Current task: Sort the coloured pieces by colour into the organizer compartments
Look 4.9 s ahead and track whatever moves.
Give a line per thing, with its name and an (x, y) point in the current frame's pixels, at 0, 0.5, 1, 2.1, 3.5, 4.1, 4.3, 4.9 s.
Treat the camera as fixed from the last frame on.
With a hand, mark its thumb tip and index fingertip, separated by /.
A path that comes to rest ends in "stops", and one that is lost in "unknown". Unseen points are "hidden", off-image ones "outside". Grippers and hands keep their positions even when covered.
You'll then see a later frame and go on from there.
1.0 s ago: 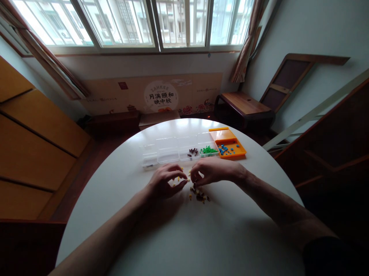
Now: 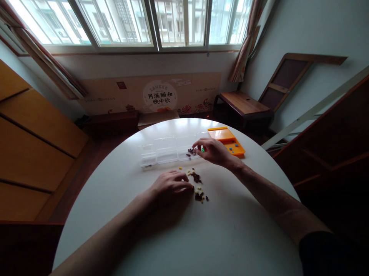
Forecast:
small dark brown piece: hidden (192, 187) (187, 172) hidden hidden hidden hidden hidden
small dark brown piece: (193, 169) (193, 169) (193, 169) (194, 169) (195, 150) hidden hidden hidden
small dark brown piece: hidden hidden (193, 187) (193, 187) (192, 190) (191, 185) (188, 173) (183, 164)
left hand: (189, 187)/(192, 188) (188, 187)/(192, 188) (185, 173)/(185, 174) (182, 171)/(183, 170) (192, 189)/(190, 186) (192, 186)/(191, 188) (187, 173)/(186, 174) (182, 165)/(182, 168)
right hand: (195, 150)/(193, 149) (194, 153)/(194, 154) (192, 162)/(192, 163) (197, 169)/(195, 169) (196, 150)/(197, 151) (195, 155)/(195, 156) (190, 163)/(191, 165) (185, 164)/(186, 164)

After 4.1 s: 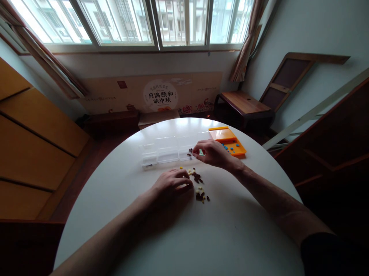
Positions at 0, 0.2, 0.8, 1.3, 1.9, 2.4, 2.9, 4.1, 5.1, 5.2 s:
small dark brown piece: hidden hidden hidden hidden hidden hidden hidden (196, 177) (208, 179) (208, 179)
small dark brown piece: (191, 185) (188, 173) (183, 164) (194, 151) hidden hidden hidden hidden hidden hidden
left hand: (192, 186)/(191, 187) (187, 173)/(186, 174) (182, 165)/(182, 168) (179, 168)/(179, 170) stops
right hand: (195, 154)/(195, 156) (191, 163)/(191, 164) (185, 163)/(186, 164) (197, 153)/(195, 155) (199, 175)/(199, 176) (200, 175)/(199, 177) (199, 170)/(197, 171) (201, 179)/(200, 181) (205, 171)/(203, 168) (207, 178)/(207, 174)

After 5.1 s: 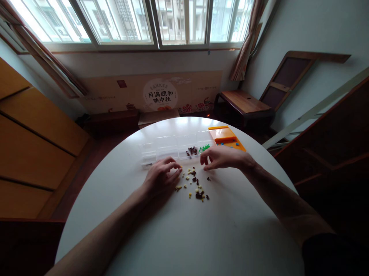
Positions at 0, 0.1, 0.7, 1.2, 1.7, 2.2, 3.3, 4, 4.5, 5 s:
small dark brown piece: (208, 179) (208, 179) (204, 175) (194, 151) hidden hidden hidden hidden hidden hidden
small dark brown piece: (194, 179) (194, 179) (194, 179) (195, 179) (190, 169) (188, 157) hidden hidden hidden hidden
small dark brown piece: hidden hidden hidden hidden (195, 173) (195, 173) (194, 173) (194, 148) hidden hidden
left hand: (180, 169)/(180, 171) (180, 169)/(180, 171) (185, 176)/(186, 174) (194, 181)/(194, 179) (188, 171)/(189, 170) (184, 167)/(185, 165) (182, 168)/(183, 168) (188, 176)/(189, 172) (188, 180)/(193, 179) (189, 181)/(193, 179)
right hand: (205, 170)/(204, 167) (207, 178)/(208, 173) (207, 177)/(208, 177) (195, 153)/(197, 153) (192, 167)/(193, 167) (191, 159)/(192, 160) (196, 174)/(196, 175) (196, 148)/(194, 148) (198, 168)/(196, 168) (196, 164)/(195, 165)

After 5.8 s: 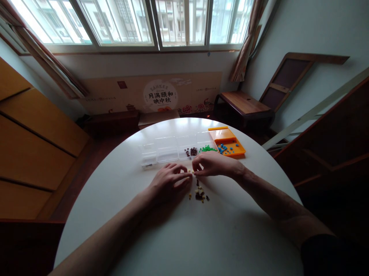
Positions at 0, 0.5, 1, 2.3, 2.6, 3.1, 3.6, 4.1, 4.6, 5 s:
small dark brown brick: (198, 183) (198, 183) (198, 183) (198, 183) (198, 183) (197, 178) (193, 149) hidden hidden hidden
small dark brown piece: (194, 173) (192, 149) hidden hidden hidden hidden hidden hidden hidden hidden
small dark brown piece: hidden (189, 179) (189, 179) (194, 151) hidden hidden hidden hidden hidden hidden
left hand: (187, 179)/(192, 177) (187, 178)/(187, 179) (188, 180)/(188, 180) (185, 172)/(185, 173) (185, 173)/(185, 173) (187, 179)/(188, 177) (197, 201)/(196, 192) (195, 193)/(195, 193) (196, 197)/(198, 195) (193, 191)/(194, 191)
right hand: (196, 174)/(198, 174) (193, 150)/(191, 148) (193, 154)/(194, 156) (197, 153)/(196, 154) (201, 174)/(197, 176) (200, 178)/(198, 180) (195, 149)/(192, 149) (204, 177)/(202, 179) (200, 184)/(202, 183) (200, 183)/(201, 184)

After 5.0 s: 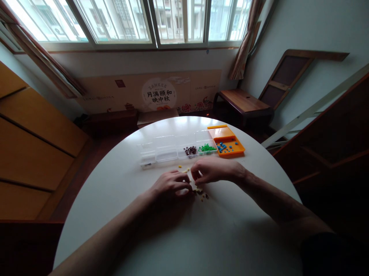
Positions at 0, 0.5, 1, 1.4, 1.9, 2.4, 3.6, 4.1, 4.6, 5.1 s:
small dark brown piece: (191, 190) (185, 177) (183, 174) (181, 169) (180, 164) (181, 165) hidden hidden hidden hidden
small dark brown piece: hidden (194, 183) (194, 182) (189, 153) hidden hidden hidden hidden hidden hidden
small dark brown piece: hidden hidden hidden hidden hidden hidden (202, 189) (200, 192) (194, 184) (191, 150)
left hand: (190, 191)/(191, 191) (183, 177)/(181, 177) (182, 174)/(181, 175) (179, 171)/(179, 171) (177, 168)/(178, 166) (178, 168)/(179, 167) (178, 167)/(178, 165) stops
right hand: (198, 182)/(199, 184) (198, 181)/(197, 183) (197, 180)/(197, 183) (193, 154)/(191, 154) (186, 163)/(187, 162) (184, 165)/(185, 166) (206, 187)/(203, 191) (205, 189)/(203, 192) (198, 183)/(198, 185) (192, 151)/(191, 153)

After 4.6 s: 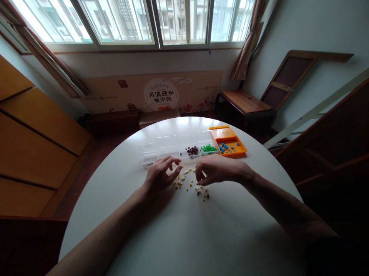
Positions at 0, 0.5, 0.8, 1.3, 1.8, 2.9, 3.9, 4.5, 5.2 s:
small dark brown oblong piece: (208, 196) (208, 196) (208, 196) (208, 196) (208, 196) (208, 196) (209, 196) (195, 151) hidden
small dark brown piece: (198, 183) (194, 150) hidden hidden hidden hidden hidden hidden hidden
small dark brown piece: (198, 193) (198, 193) (198, 193) (198, 193) (197, 191) (193, 150) hidden hidden hidden
right hand: (202, 183)/(201, 185) (195, 151)/(194, 153) (195, 168)/(196, 170) (201, 193)/(197, 193) (200, 189)/(198, 190) (195, 151)/(194, 151) (211, 193)/(212, 193) (196, 149)/(196, 150) (196, 160)/(197, 162)

